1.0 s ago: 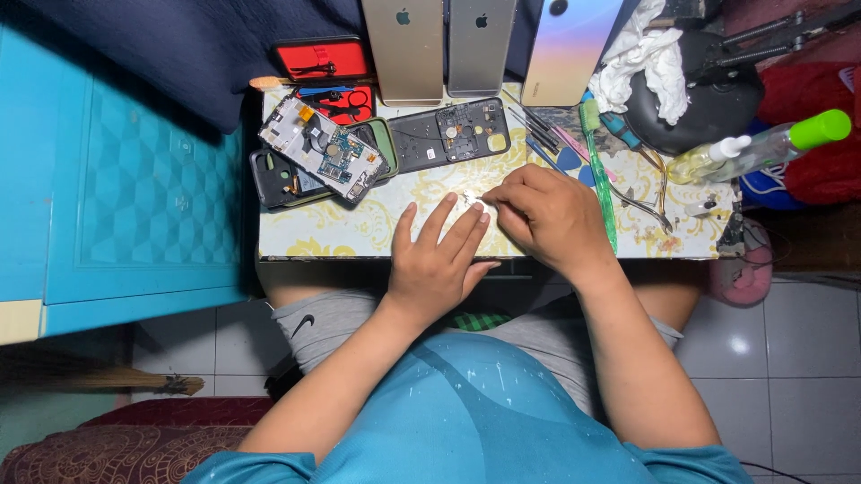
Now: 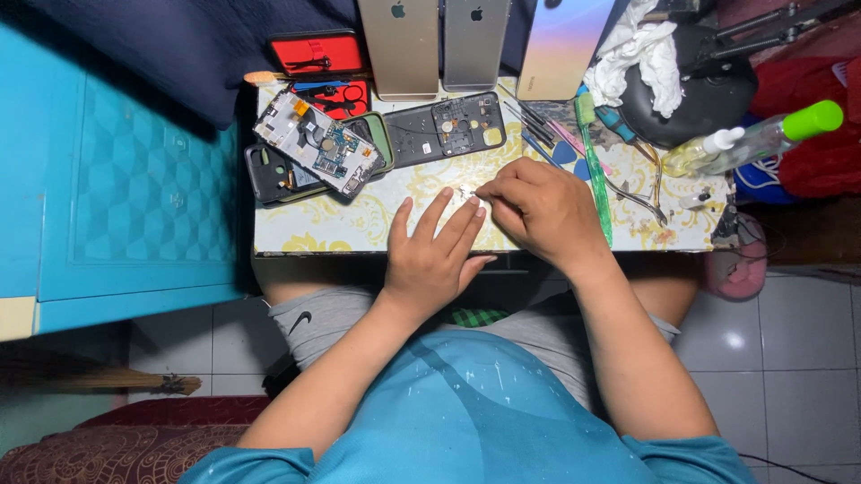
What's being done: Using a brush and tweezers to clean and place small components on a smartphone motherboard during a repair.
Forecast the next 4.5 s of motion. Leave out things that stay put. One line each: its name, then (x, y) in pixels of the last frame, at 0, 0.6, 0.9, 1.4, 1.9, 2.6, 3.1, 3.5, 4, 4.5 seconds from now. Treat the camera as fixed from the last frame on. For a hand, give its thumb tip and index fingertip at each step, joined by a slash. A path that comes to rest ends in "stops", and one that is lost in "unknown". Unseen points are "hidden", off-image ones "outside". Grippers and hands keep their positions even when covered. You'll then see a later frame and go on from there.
left hand: (494, 256)/(484, 211) (494, 256)/(484, 211) (494, 256)/(485, 211) (491, 254)/(482, 207) (480, 225)/(458, 197) (473, 238)/(452, 180) (469, 262)/(448, 179) (472, 259)/(450, 180) stops
right hand: (491, 194)/(488, 194) (493, 193)/(486, 193) (494, 192)/(488, 194) (499, 188)/(491, 189) (505, 183)/(497, 183) (500, 184)/(492, 185) (486, 179)/(483, 183) (487, 178)/(486, 183) (486, 184)/(483, 185) (492, 185)/(479, 190)

